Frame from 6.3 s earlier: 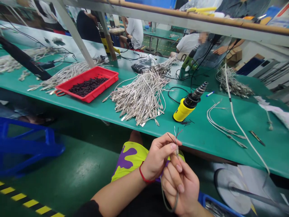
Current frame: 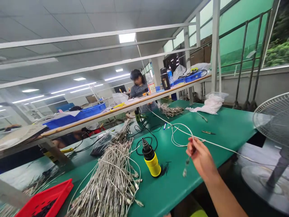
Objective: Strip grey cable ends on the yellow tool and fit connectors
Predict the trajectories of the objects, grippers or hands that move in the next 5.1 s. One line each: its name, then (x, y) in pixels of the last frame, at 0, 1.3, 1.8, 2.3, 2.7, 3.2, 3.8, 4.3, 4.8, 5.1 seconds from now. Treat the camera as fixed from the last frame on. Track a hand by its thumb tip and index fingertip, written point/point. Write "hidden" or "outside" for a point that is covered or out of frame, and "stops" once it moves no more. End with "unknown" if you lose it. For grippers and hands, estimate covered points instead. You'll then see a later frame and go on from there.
grey cable with stripped wire ends: (184, 134) hidden hidden hidden outside outside outside outside outside outside
thin black heat-shrink tube: hidden hidden hidden hidden (169, 164) (166, 177) (158, 215) outside outside outside
right hand: (194, 142)/(189, 142) outside (183, 179)/(183, 173) (181, 179)/(179, 172) (170, 166)/(168, 164) (164, 162)/(167, 162) outside/(158, 215) outside outside outside

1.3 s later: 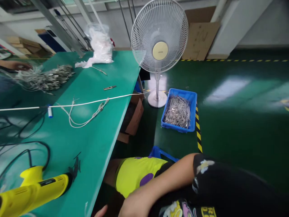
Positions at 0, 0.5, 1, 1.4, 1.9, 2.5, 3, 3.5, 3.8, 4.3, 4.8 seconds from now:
thin black heat-shrink tube: hidden hidden hidden (65, 167) (38, 214) hidden hidden hidden hidden hidden hidden
right hand: outside (89, 166)/(88, 158) (86, 169)/(82, 162) (67, 167)/(66, 166) (41, 183)/(48, 176) unknown

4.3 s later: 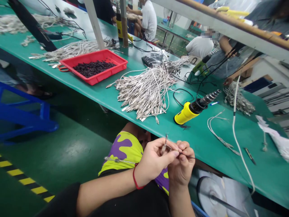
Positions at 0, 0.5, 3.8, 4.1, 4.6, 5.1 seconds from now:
grey cable with stripped wire ends: (164, 148) (171, 146) (212, 120) (232, 142) (222, 147) (185, 137)
thin black heat-shrink tube: (188, 157) (191, 155) hidden (253, 141) (244, 151) (209, 139)
left hand: (179, 152)/(177, 151) (178, 147)/(172, 149) (226, 119)/(211, 123) (249, 140)/(232, 141) (235, 149)/(232, 150) (198, 138)/(197, 137)
right hand: (180, 155)/(182, 156) (188, 157)/(193, 157) outside (242, 149)/(233, 136) (236, 153)/(240, 152) (206, 142)/(208, 143)

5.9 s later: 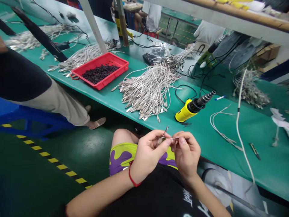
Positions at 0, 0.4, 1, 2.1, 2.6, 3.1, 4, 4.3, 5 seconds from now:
grey cable with stripped wire ends: (160, 140) (162, 141) (166, 141) (168, 140) (169, 140) (171, 140) (172, 141) (172, 143) (173, 144)
thin black heat-shrink tube: (180, 138) (185, 138) (185, 143) (182, 143) (184, 145) (183, 145) (183, 146) stops
left hand: (172, 140)/(170, 139) (175, 142)/(174, 142) (169, 142)/(170, 137) (168, 141)/(169, 139) (170, 142)/(170, 140) (170, 142)/(171, 141) (172, 143)/(171, 142) (174, 144)/(171, 144) (175, 147)/(172, 144)
right hand: (180, 139)/(177, 142) (180, 141)/(181, 140) (179, 144)/(179, 143) (178, 143)/(180, 145) (178, 145)/(179, 145) (178, 146)/(178, 147) (177, 146)/(176, 149) stops

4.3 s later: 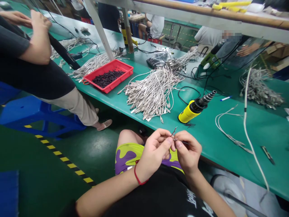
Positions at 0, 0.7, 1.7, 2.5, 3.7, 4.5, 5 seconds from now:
grey cable with stripped wire ends: (172, 137) (173, 138) (173, 139) (170, 140) (172, 146) stops
thin black heat-shrink tube: (182, 142) (182, 142) (183, 142) (182, 143) (182, 153) stops
left hand: (173, 138)/(171, 138) (174, 140)/(172, 139) (171, 140)/(170, 141) (168, 142)/(169, 139) (175, 149)/(172, 147) stops
right hand: (177, 141)/(176, 143) (177, 142)/(176, 145) (176, 143)/(177, 143) (177, 143)/(179, 143) (178, 153)/(181, 152) stops

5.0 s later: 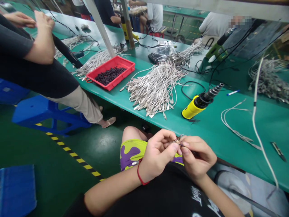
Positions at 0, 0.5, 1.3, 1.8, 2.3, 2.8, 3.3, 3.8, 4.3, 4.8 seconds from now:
right hand: (182, 148)/(184, 146) (182, 148)/(184, 146) (184, 151)/(187, 149) (185, 152)/(187, 149) (183, 151)/(188, 149) (181, 153)/(186, 153) (182, 153)/(188, 152) (183, 151)/(188, 148) (182, 148)/(186, 146) (181, 146)/(185, 143)

